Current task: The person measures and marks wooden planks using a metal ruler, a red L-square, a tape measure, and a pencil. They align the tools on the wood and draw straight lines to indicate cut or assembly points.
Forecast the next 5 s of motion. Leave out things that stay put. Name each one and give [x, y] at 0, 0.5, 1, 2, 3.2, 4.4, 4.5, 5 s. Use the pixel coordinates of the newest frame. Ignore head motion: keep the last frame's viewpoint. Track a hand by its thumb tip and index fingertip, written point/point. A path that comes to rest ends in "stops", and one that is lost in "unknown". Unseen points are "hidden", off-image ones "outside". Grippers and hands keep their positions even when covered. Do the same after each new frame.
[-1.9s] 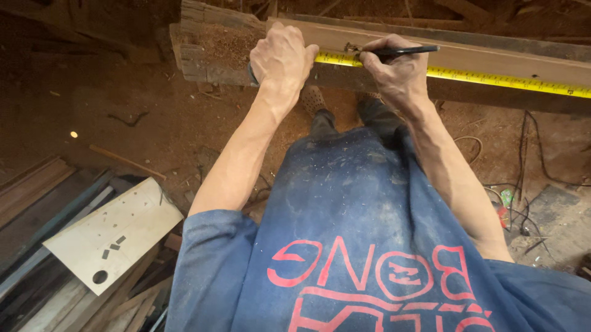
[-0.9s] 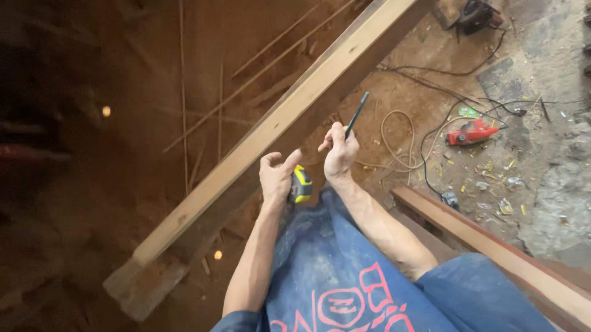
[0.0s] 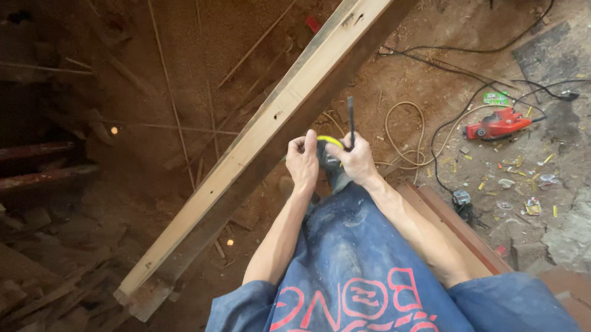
yellow and black tape measure: [330, 152] [314, 106] [312, 114] stops
black pencil: [351, 124] [336, 95] [394, 107] [347, 78] [374, 154] [147, 214] [147, 216] [124, 242]
metal L-square with red handle: [309, 32] hidden hidden [311, 50] [382, 150] [154, 228] [154, 227] [157, 218]
left hand: [312, 132]/[309, 140] [298, 154]/[302, 158] [368, 136]/[362, 141] [309, 67]/[303, 56] [364, 168]/[354, 154] [181, 246]/[187, 241] stops
right hand: [328, 147]/[346, 149] [319, 102]/[321, 116] [390, 109]/[379, 116] [342, 82]/[341, 80] [372, 168]/[376, 157] [155, 224]/[166, 221] [153, 227]/[166, 224] [124, 250]/[135, 247]

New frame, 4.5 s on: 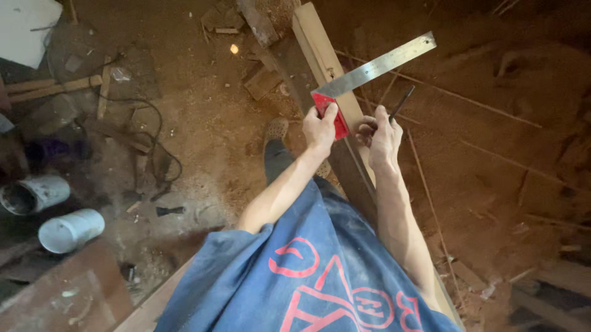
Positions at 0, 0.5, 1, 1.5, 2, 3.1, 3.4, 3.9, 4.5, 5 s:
black pencil: [398, 108] [392, 77] [368, 59] [356, 53] [382, 50] [352, 48] [372, 90] [404, 157] [373, 237] [337, 262]
metal L-square with red handle: [362, 75] [363, 73] [362, 70] [360, 73] [360, 69] [360, 67] [362, 68] [380, 138] [339, 179] [306, 211]
left hand: [333, 104]/[330, 106] [335, 107]/[329, 112] [334, 104]/[330, 110] [334, 103]/[330, 110] [332, 100]/[328, 106] [330, 100]/[327, 107] [330, 103]/[326, 109] [336, 136]/[333, 130] [300, 152]/[302, 148] [276, 180]/[279, 175]
right hand: [382, 107]/[371, 115] [382, 70]/[373, 76] [349, 57]/[348, 62] [343, 57]/[348, 57] [366, 49]/[367, 56] [340, 54]/[342, 60] [324, 60]/[332, 58] [405, 152]/[392, 150] [371, 214]/[359, 221] [337, 243]/[334, 244]

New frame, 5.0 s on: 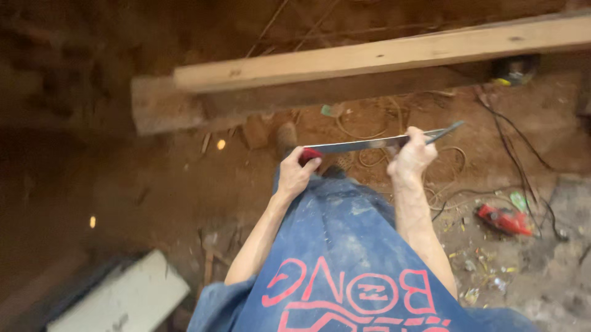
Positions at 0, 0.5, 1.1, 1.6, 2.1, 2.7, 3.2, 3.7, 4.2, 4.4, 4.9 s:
black pencil: [434, 136] [388, 105] [505, 138] outside outside outside outside [533, 125] [344, 72] [274, 35] [244, 23]
metal L-square with red handle: [362, 145] [354, 109] [507, 138] outside outside outside outside [464, 195] [305, 158] [244, 124] [219, 98]
small flat wooden block: hidden hidden hidden outside outside outside outside [493, 168] [332, 130] [273, 94] [237, 67]
left hand: [318, 160]/[316, 156] [309, 119]/[311, 127] [453, 116]/[469, 146] outside outside outside outside [512, 176]/[496, 177] [332, 146]/[330, 143] [273, 111]/[273, 111] [242, 83]/[243, 86]
right hand: [413, 127]/[413, 131] [364, 101]/[362, 120] [487, 132]/[481, 155] outside outside outside outside [523, 165]/[501, 145] [339, 107]/[331, 101] [269, 62]/[265, 63] [231, 44]/[234, 41]

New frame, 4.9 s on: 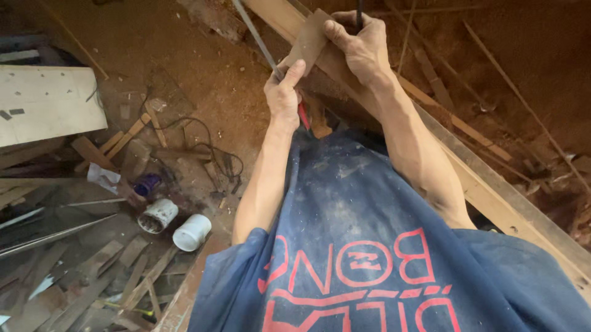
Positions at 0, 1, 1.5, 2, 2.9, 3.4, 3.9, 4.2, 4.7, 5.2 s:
black pencil: [359, 13] [362, 18] [362, 18] [375, 2] outside [379, 43] [333, 78] [247, 115] [321, 97] [397, 72]
metal L-square with red handle: [265, 51] [270, 52] [268, 52] [275, 52] [283, 26] [180, 3] [159, 11] [215, 24] [336, 33] [338, 2]
small flat wooden block: [309, 42] [315, 40] [314, 42] [321, 43] [336, 37] outside outside stops
left hand: [301, 62]/[299, 58] [299, 59]/[298, 49] [300, 60]/[300, 50] [306, 59]/[301, 55] [314, 58]/[311, 65] outside/[205, 1] [182, 11]/[193, 30] [215, 26]/[244, 49] [314, 93]/[321, 90] [317, 60]/[321, 61]
right hand: [325, 23]/[332, 17] [330, 21]/[336, 24] [328, 22]/[336, 26] [354, 2]/[353, 4] outside [366, 34]/[367, 44] [315, 88]/[316, 87] [250, 132]/[254, 119] [312, 113]/[320, 95] [367, 85]/[367, 87]

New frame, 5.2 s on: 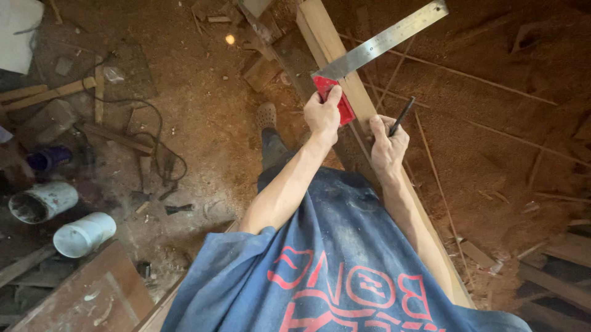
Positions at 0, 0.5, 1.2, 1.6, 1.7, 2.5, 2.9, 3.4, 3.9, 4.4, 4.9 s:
black pencil: [401, 117] [401, 114] [359, 36] [320, 50] [310, 53] [341, 113] [290, 71] [341, 124] [347, 124] [354, 60] [355, 55]
metal L-square with red handle: [369, 50] [369, 49] [370, 44] [374, 46] [373, 48] [315, 49] outside outside outside stops
left hand: [336, 86]/[336, 89] [336, 87]/[333, 91] [338, 87]/[333, 90] [335, 89]/[331, 91] [335, 88]/[330, 88] [284, 10]/[286, 2] [309, 27]/[308, 15] [294, 2]/outside outside outside outside
right hand: [375, 118]/[371, 122] [383, 115]/[371, 122] [346, 36]/[348, 42] [336, 52]/[341, 44] [304, 65]/[314, 68] [330, 107]/[346, 122] [313, 72]/[315, 78] [343, 101]/[340, 113] [356, 106]/[339, 102] [337, 39]/[339, 39] [335, 34]/[338, 36]

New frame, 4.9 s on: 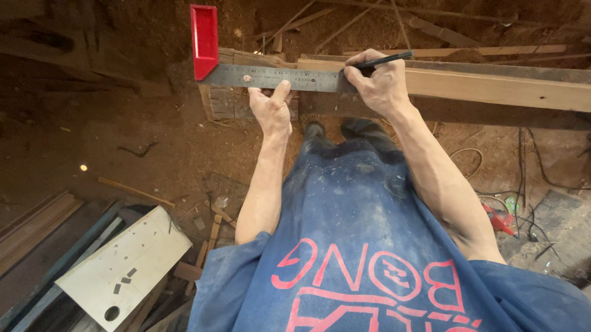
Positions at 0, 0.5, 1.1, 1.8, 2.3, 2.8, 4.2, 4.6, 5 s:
black pencil: [379, 62] [425, 33] outside [371, 14] [398, 1] [396, 3] [335, 16] [384, 10] [391, 20]
metal L-square with red handle: [265, 77] [260, 78] [357, 77] [349, 115] [346, 116] [345, 114] [343, 114] [344, 113] [322, 1]
left hand: [287, 83]/[269, 72] [270, 93]/[270, 81] [346, 98]/[335, 89] [420, 51]/[369, 52] [421, 48]/[365, 51] [418, 47]/[367, 51] [418, 46]/[367, 50] [411, 72]/[367, 63] [282, 103]/[248, 103]
right hand: [347, 69]/[349, 65] [400, 27]/[387, 37] [396, 33]/[417, 19] [382, 47]/[393, 37] [402, 43]/[414, 27] [403, 42]/[414, 28] [335, 29]/[343, 17] [385, 50]/[397, 36] [363, 34]/[387, 24]

